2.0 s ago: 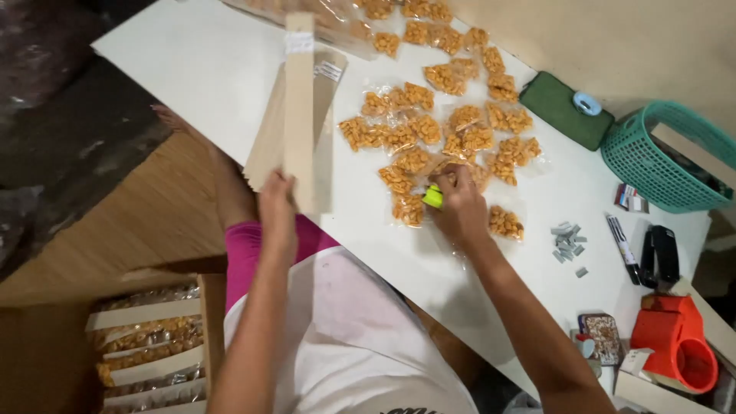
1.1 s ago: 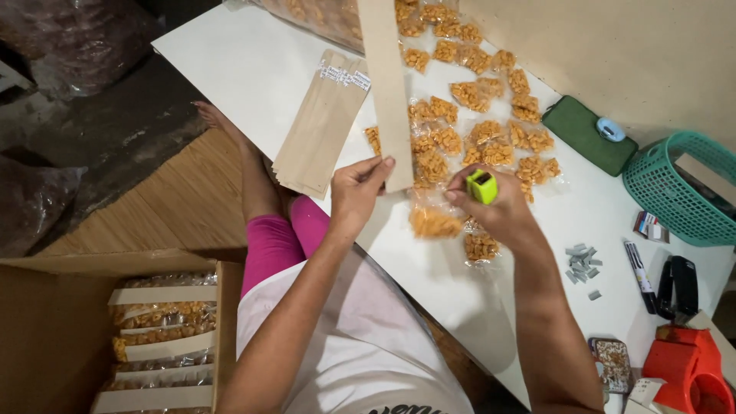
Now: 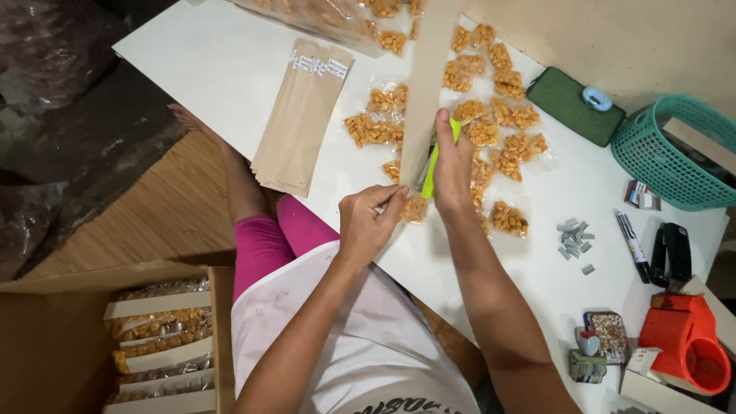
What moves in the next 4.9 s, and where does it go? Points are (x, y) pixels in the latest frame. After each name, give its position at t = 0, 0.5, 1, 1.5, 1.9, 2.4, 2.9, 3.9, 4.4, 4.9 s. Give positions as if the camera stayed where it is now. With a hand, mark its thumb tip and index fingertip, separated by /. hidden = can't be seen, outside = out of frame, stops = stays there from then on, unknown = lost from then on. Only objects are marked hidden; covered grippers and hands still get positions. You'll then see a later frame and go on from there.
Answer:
lime green stapler: (438, 159) (448, 155) (477, 189) (429, 195) (444, 161) (431, 170) (484, 183) (447, 168) (425, 165) (528, 192)
labelled cardboard strip: (425, 92) (382, 100) (343, 147) (355, 99) (410, 105) (416, 111) (350, 151) (381, 124) (408, 119) (352, 158)
small clear packet of orange snacks: (414, 208) (401, 208) (385, 221) hidden hidden hidden hidden hidden hidden hidden
small clear packet of orange snacks: (480, 173) (480, 173) (447, 209) (391, 214) (409, 216) (411, 222) (387, 233) (396, 241) hidden hidden
small clear packet of orange snacks: hidden hidden hidden (475, 174) (475, 174) (475, 174) (466, 202) (400, 216) (409, 224) (387, 223)
left hand: (401, 193)/(407, 190) (387, 197)/(389, 195) (365, 202)/(367, 194) (377, 195)/(378, 193) (401, 203)/(403, 199) (405, 205)/(406, 203) (364, 204)/(367, 197) (386, 200)/(389, 199) (398, 203)/(402, 201) (365, 203)/(368, 200)
right hand: (440, 104)/(424, 123) (413, 144)/(425, 153) (458, 206)/(467, 202) (402, 211)/(409, 199) (455, 122)/(435, 141) (429, 126)/(420, 148) (466, 206)/(480, 191) (458, 126)/(436, 149) (418, 126)/(411, 144) (520, 217)/(532, 185)

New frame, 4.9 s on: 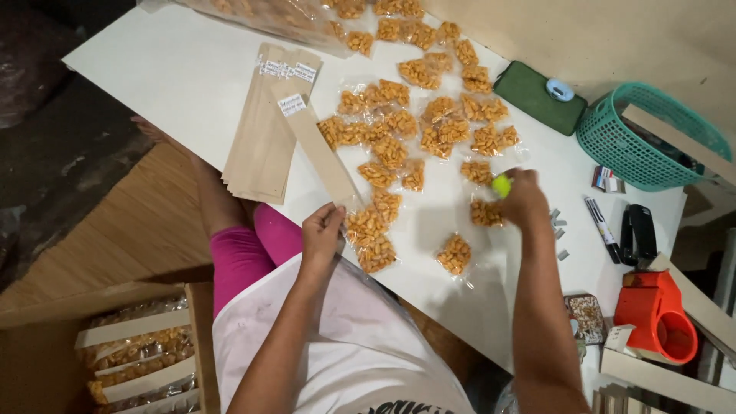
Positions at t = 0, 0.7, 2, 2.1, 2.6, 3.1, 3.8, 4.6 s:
lime green stapler: (500, 185) (474, 201) (415, 163) (400, 163) (394, 169) (466, 204) (426, 169) (432, 177)
labelled cardboard strip: (324, 163) (327, 158) (361, 144) (371, 144) (364, 153) (343, 171) (370, 165) (358, 176)
small clear packet of orange snacks: (486, 213) (457, 228) (372, 221) (377, 222) (382, 225) (368, 227) hidden hidden
small clear packet of orange snacks: (476, 173) (476, 173) (476, 173) (476, 173) (476, 173) (437, 216) (379, 217) (377, 220)
left hand: (341, 208)/(344, 205) (341, 206)/(341, 201) (363, 201)/(367, 202) (366, 202)/(370, 202) (365, 203)/(372, 202) (342, 202)/(343, 196) (369, 200)/(369, 200) (361, 200)/(364, 202)
right hand: (495, 210)/(504, 178) (466, 212)/(481, 188) (423, 126)/(407, 148) (401, 126)/(398, 139) (386, 133)/(386, 150) (445, 225)/(459, 222) (411, 156)/(403, 157) (407, 192)/(425, 195)

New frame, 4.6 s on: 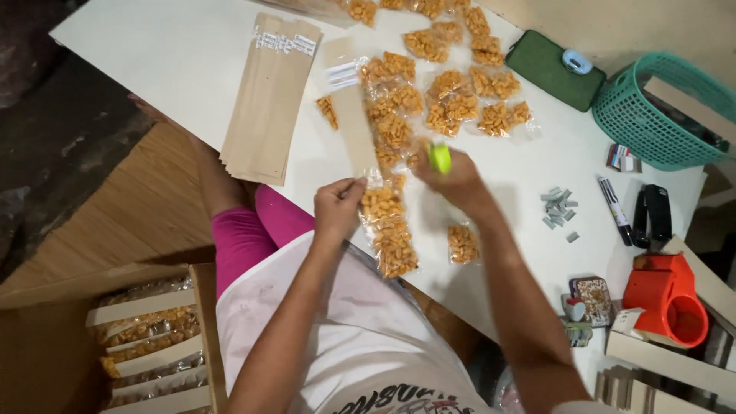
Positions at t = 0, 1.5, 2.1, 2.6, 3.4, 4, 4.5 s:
lime green stapler: (439, 159) (409, 179) (394, 137) (428, 143) (388, 134) (385, 130) (424, 136)
labelled cardboard strip: (362, 158) (366, 166) (379, 167) (359, 178) (366, 175) (373, 180) (363, 193)
small clear packet of orange snacks: (462, 244) (377, 200) (388, 203) (376, 196) hidden hidden hidden
small clear packet of orange snacks: hidden hidden (422, 156) (417, 160) (375, 190) (379, 197) (367, 198)
left hand: (365, 183)/(368, 184) (357, 177)/(366, 181) (371, 187)/(380, 187) (348, 178)/(355, 179) (356, 167)/(361, 174) (363, 175)/(372, 173) (340, 178)/(349, 184)
right hand: (413, 174)/(432, 177) (384, 184)/(391, 159) (380, 90)/(371, 123) (421, 152)/(424, 131) (360, 164)/(371, 143) (376, 82)/(373, 116) (403, 148)/(424, 142)

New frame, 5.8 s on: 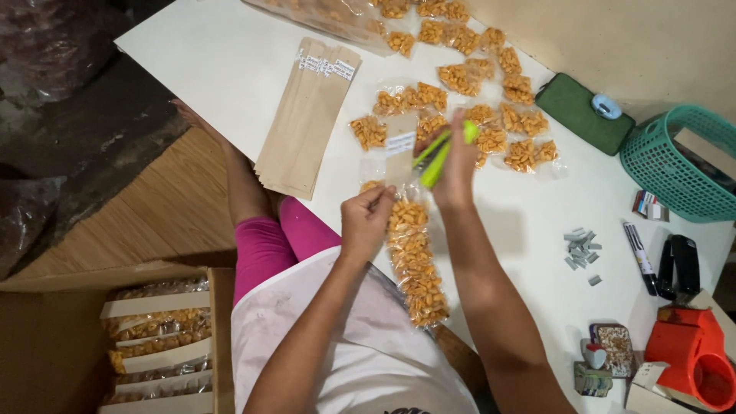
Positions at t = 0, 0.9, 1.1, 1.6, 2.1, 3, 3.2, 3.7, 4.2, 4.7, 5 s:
lime green stapler: (444, 154) (473, 181) (469, 186) (437, 182) (428, 160) (389, 177) (408, 171) (412, 168) (416, 155) (423, 176) (483, 212)
labelled cardboard strip: (408, 219) (399, 237) (400, 237) (406, 237) (417, 239) (387, 257) (390, 258) (400, 252) (403, 256) (399, 273) (118, 335)
small clear packet of orange snacks: (408, 216) (394, 225) (394, 224) hidden hidden hidden hidden hidden hidden hidden hidden
small clear packet of orange snacks: hidden (458, 201) (431, 208) (405, 216) (414, 223) (370, 228) (370, 229) hidden hidden hidden hidden
small clear packet of orange snacks: hidden hidden hidden hidden (376, 192) (373, 202) (380, 191) (389, 215) (397, 218) (387, 243) (161, 367)
left hand: (392, 190)/(399, 192) (375, 197)/(376, 195) (371, 197)/(373, 186) (384, 190)/(390, 195) (401, 199)/(406, 200) (342, 211)/(346, 209) (341, 205)/(344, 203) (366, 194)/(372, 186) (379, 199)/(385, 196) (378, 221)/(382, 220) (121, 345)/(153, 358)
right hand: (460, 112)/(436, 133) (451, 203)/(466, 187) (438, 208)/(454, 200) (407, 186)/(425, 185) (432, 117)/(422, 146) (382, 193)/(387, 191) (388, 191)/(389, 182) (387, 185)/(391, 170) (418, 108)/(404, 133) (418, 142)/(429, 148) (477, 169)/(471, 189)

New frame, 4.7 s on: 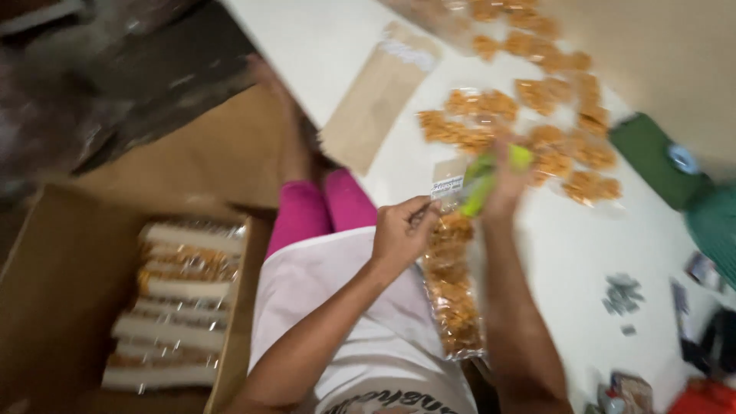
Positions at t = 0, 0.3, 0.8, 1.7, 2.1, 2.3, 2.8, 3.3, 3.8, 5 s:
lime green stapler: (490, 178) (542, 228) (521, 252) (494, 234) (498, 207) (485, 190) (496, 192) (524, 181) (497, 174) (500, 184)
labelled cardboard strip: (451, 262) (237, 225) (173, 262) (195, 255) stops
labelled cardboard strip: hidden hidden hidden (405, 97) (390, 90) (411, 84) (440, 89) (497, 100) (504, 96) (439, 86)
small clear packet of orange snacks: (451, 229) (252, 275) hidden hidden hidden hidden hidden hidden hidden hidden
small clear packet of orange snacks: (460, 216) (460, 216) (460, 216) (460, 216) (460, 200) (437, 220) (452, 219) (471, 224) (467, 217) hidden
left hand: (438, 210)/(441, 210) (204, 251)/(226, 271) (228, 275)/(221, 242) (365, 136)/(361, 122) (364, 135)/(356, 131) (418, 167)/(409, 160) (443, 191)/(437, 183) (467, 203)/(469, 199) (462, 200)/(465, 199) (429, 182)/(435, 177)
right hand: (496, 143)/(504, 152) (549, 184)/(534, 203) (520, 218)/(514, 230) (470, 240)/(489, 246) (466, 211)/(472, 205) (450, 196)/(458, 189) (461, 189)/(475, 181) (559, 143)/(520, 160) (511, 129)/(501, 148) (472, 186)/(475, 182)

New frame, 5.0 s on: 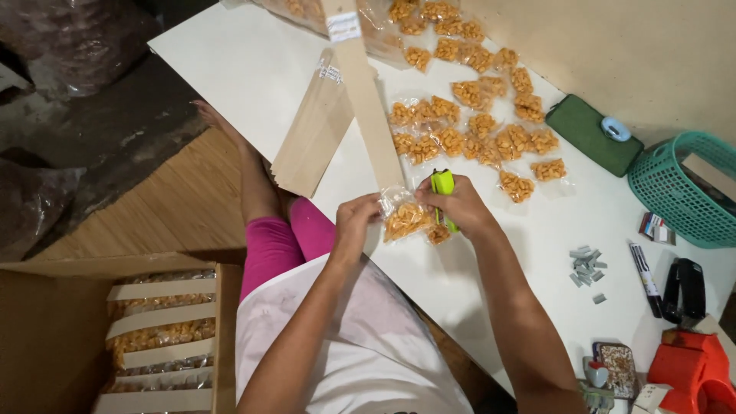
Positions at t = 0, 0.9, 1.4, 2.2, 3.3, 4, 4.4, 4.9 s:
lime green stapler: (443, 190) (447, 176) (460, 179) (441, 193) (440, 186) (461, 218) (443, 196) (436, 194)
labelled cardboard strip: (367, 109) (447, 105) (439, 126) (389, 130) (429, 135) (368, 159) (382, 147) (381, 150)
small clear packet of orange snacks: (407, 217) (422, 225) (427, 235) hidden hidden hidden hidden hidden
small clear packet of orange snacks: (515, 185) (515, 185) (515, 185) (411, 225) (422, 240) (399, 234) hidden hidden
small clear packet of orange snacks: (438, 233) (438, 233) (438, 233) (438, 233) (438, 233) (438, 233) (404, 237) (404, 234)
left hand: (378, 201)/(384, 194) (413, 208)/(416, 203) (412, 215)/(413, 211) (385, 216)/(392, 213) (411, 225)/(416, 219) (377, 212)/(378, 206) (380, 218)/(385, 206) (387, 211)/(388, 207)
right hand: (418, 197)/(420, 193) (460, 128)/(444, 149) (442, 165)/(449, 174) (417, 201)/(418, 196) (442, 143)/(429, 165) (453, 228)/(459, 226) (418, 213)/(421, 193) (411, 202)/(414, 185)

